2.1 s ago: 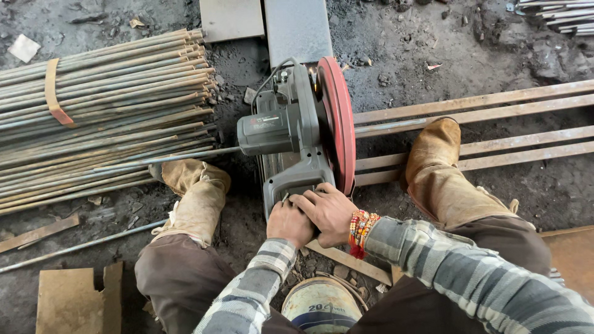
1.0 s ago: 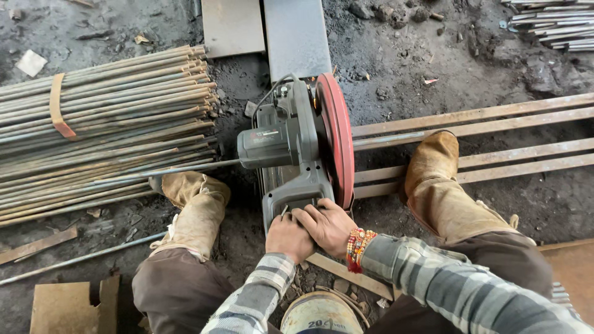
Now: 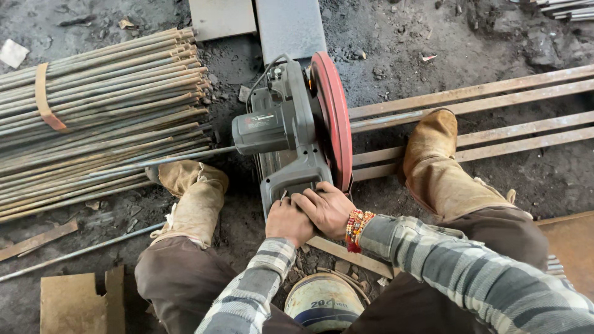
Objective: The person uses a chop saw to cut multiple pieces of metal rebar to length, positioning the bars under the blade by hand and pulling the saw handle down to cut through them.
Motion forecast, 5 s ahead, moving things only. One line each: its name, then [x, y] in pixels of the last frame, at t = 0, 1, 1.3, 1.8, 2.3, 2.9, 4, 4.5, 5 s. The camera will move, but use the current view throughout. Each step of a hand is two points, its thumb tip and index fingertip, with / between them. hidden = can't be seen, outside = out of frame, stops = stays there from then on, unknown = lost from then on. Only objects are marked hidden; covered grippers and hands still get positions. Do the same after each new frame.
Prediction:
right hand: [309, 216]/[294, 196] [308, 213]/[294, 196] [309, 214]/[294, 197] [309, 214]/[294, 196] [309, 214]/[294, 197] [309, 213]/[294, 197] [310, 213]/[295, 196] [324, 235]/[307, 201] [328, 230]/[324, 209]

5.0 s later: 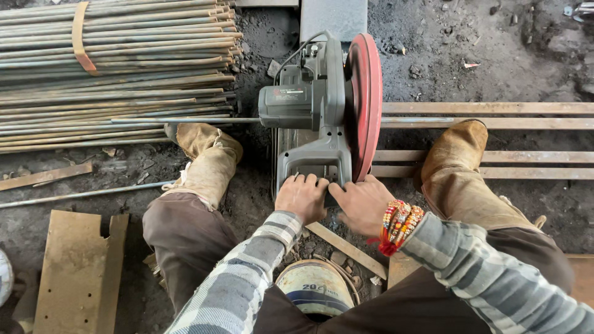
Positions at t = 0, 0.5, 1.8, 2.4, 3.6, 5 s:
left hand: [320, 206]/[321, 185] [322, 202]/[320, 174] [291, 193]/[297, 198] [289, 190]/[300, 197] [287, 192]/[295, 196] [321, 157]/[305, 144]
right hand: [341, 215]/[340, 194] [340, 208]/[341, 193] [334, 211]/[319, 184] [335, 212]/[318, 184] [334, 211]/[317, 187] [323, 202]/[322, 179]

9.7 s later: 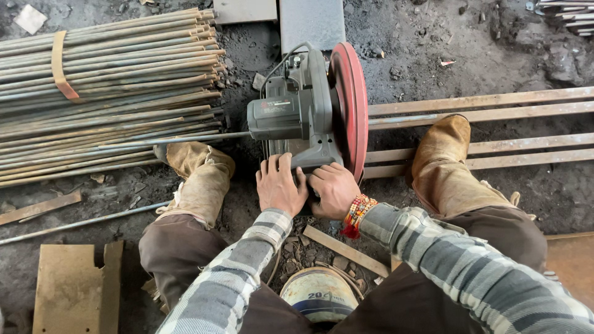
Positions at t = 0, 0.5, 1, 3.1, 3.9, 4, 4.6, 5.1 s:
grey chop saw with red blade guard: [315, 116] [314, 117] [316, 114] hidden [316, 130] [312, 133] [311, 132] [309, 127]
left hand: [298, 170]/[289, 156] [300, 170]/[290, 155] [299, 168]/[290, 154] [327, 172]/[316, 160] [340, 216]/[319, 192] [374, 273]/[345, 237] [326, 266]/[341, 208] [298, 238]/[347, 218]

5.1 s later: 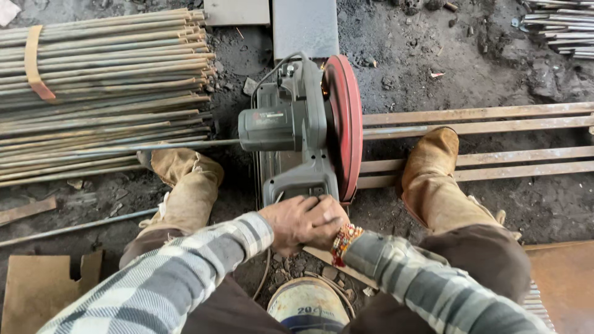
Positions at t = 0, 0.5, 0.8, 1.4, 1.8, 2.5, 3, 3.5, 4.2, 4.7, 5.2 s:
grey chop saw with red blade guard: [307, 130] [308, 126] [307, 126] [320, 132] [311, 128] stops
left hand: [293, 244]/[343, 225] [293, 247]/[343, 219] [291, 246]/[342, 217] [302, 253]/[350, 226] [299, 250]/[345, 223] stops
right hand: [297, 226]/[303, 211] [304, 210]/[300, 202] [308, 205]/[302, 197] [317, 197]/[319, 180] [311, 195]/[297, 187] [297, 209]/[293, 191] [297, 220]/[294, 198] [300, 221]/[297, 199] [303, 219]/[303, 210] stops

